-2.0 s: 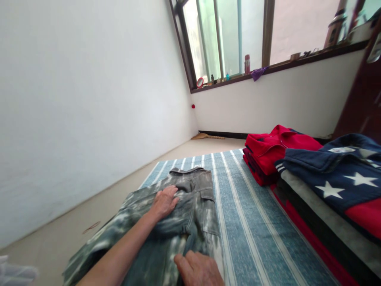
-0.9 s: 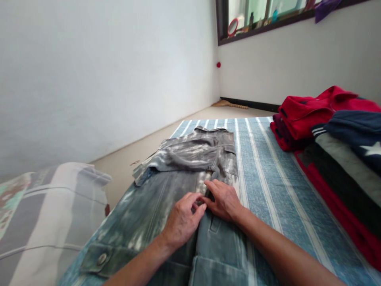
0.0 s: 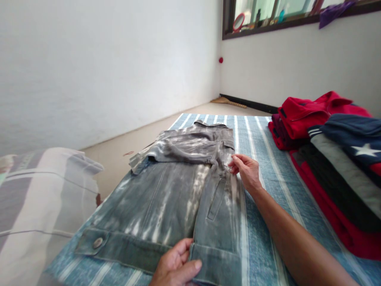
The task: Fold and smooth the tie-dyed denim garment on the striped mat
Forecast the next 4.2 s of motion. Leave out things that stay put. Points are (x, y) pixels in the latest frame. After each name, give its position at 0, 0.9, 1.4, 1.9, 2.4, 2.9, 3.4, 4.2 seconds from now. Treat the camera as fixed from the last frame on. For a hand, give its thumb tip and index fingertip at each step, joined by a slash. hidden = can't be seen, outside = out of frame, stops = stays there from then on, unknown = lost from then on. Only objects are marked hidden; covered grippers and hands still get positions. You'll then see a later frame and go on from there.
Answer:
tie-dyed denim jacket: (178, 186) (179, 187) (175, 190) (170, 191) (170, 193) (170, 193) (175, 186) (175, 184)
right hand: (233, 155)/(231, 159) (208, 188)/(207, 183) (227, 186)/(225, 190) outside (219, 275)/outside outside outside outside

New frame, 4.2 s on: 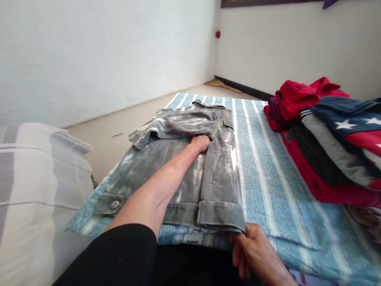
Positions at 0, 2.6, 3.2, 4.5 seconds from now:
tie-dyed denim jacket: (177, 157) (179, 141) (184, 128) (185, 128)
left hand: (213, 145)/(208, 144) (229, 150)/(228, 138) (193, 139)/(201, 130) (177, 128)/(184, 128)
right hand: (231, 235)/(229, 242) (217, 175)/(217, 175) (213, 132)/(211, 129) (205, 133)/(207, 126)

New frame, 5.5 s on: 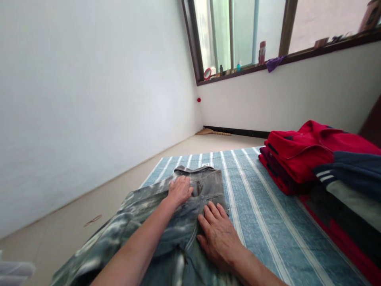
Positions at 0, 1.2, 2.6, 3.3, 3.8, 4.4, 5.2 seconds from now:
tie-dyed denim jacket: (164, 237) (165, 233) (158, 257) (151, 265) (151, 267) (149, 275) (146, 271)
left hand: (192, 188)/(192, 182) (220, 185)/(218, 178) (219, 237)/(210, 211) (180, 252)/(188, 232) (172, 255)/(183, 249) (168, 265)/(182, 252) unknown
right hand: (196, 237)/(198, 216) (197, 235)/(198, 215) (203, 238)/(195, 218) (204, 237)/(201, 220) (201, 241)/(202, 221) (202, 239)/(201, 222) (191, 250)/(188, 257)

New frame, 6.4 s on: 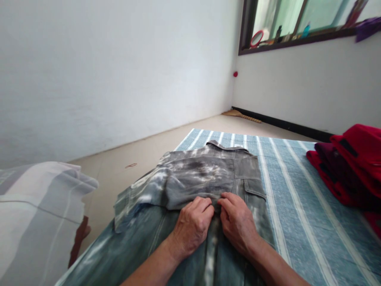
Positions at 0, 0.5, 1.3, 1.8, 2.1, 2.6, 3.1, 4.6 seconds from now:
left hand: (210, 211)/(214, 215) (211, 214)/(214, 219) (215, 214)/(219, 216) (216, 216)/(219, 225) (216, 214)/(221, 221) (213, 210)/(218, 213) (215, 209)/(219, 213) (213, 225)/(218, 238)
right hand: (226, 207)/(217, 208) (223, 208)/(217, 214) (226, 209)/(216, 207) (226, 208)/(215, 208) (227, 209)/(215, 207) (230, 216)/(214, 205) (228, 221)/(215, 207) (223, 222)/(215, 207)

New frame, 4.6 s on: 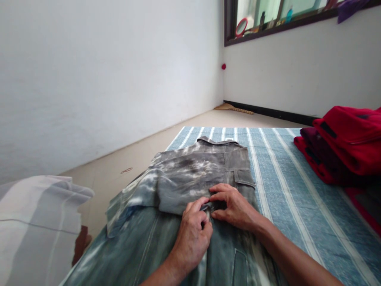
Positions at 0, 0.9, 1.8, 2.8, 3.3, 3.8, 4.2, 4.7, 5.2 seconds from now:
tie-dyed denim jacket: (180, 213) (180, 213) (180, 213) (180, 211) (180, 211) (179, 207) (178, 204) (178, 198) (178, 200)
left hand: (205, 220)/(210, 231) (204, 220)/(209, 231) (203, 220)/(209, 230) (204, 221)/(211, 222) (207, 221)/(213, 207) (207, 222)/(215, 212) (204, 220)/(212, 209) (211, 176)/(219, 170) (211, 174)/(216, 172)
right hand: (214, 216)/(206, 203) (215, 216)/(205, 202) (214, 217)/(205, 203) (213, 214)/(207, 204) (214, 215)/(208, 206) (211, 215)/(208, 210) stops

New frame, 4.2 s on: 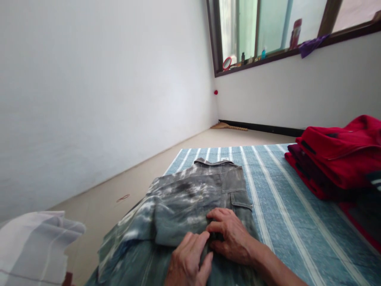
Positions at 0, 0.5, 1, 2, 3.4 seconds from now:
left hand: (205, 251)/(211, 238) (211, 200)/(218, 193) (210, 197)/(216, 195) (210, 224)/(218, 215) (214, 226)/(216, 207)
right hand: (212, 247)/(208, 242) (211, 245)/(205, 242) (213, 246)/(206, 241) (212, 179)/(206, 175) (203, 191)/(206, 181)

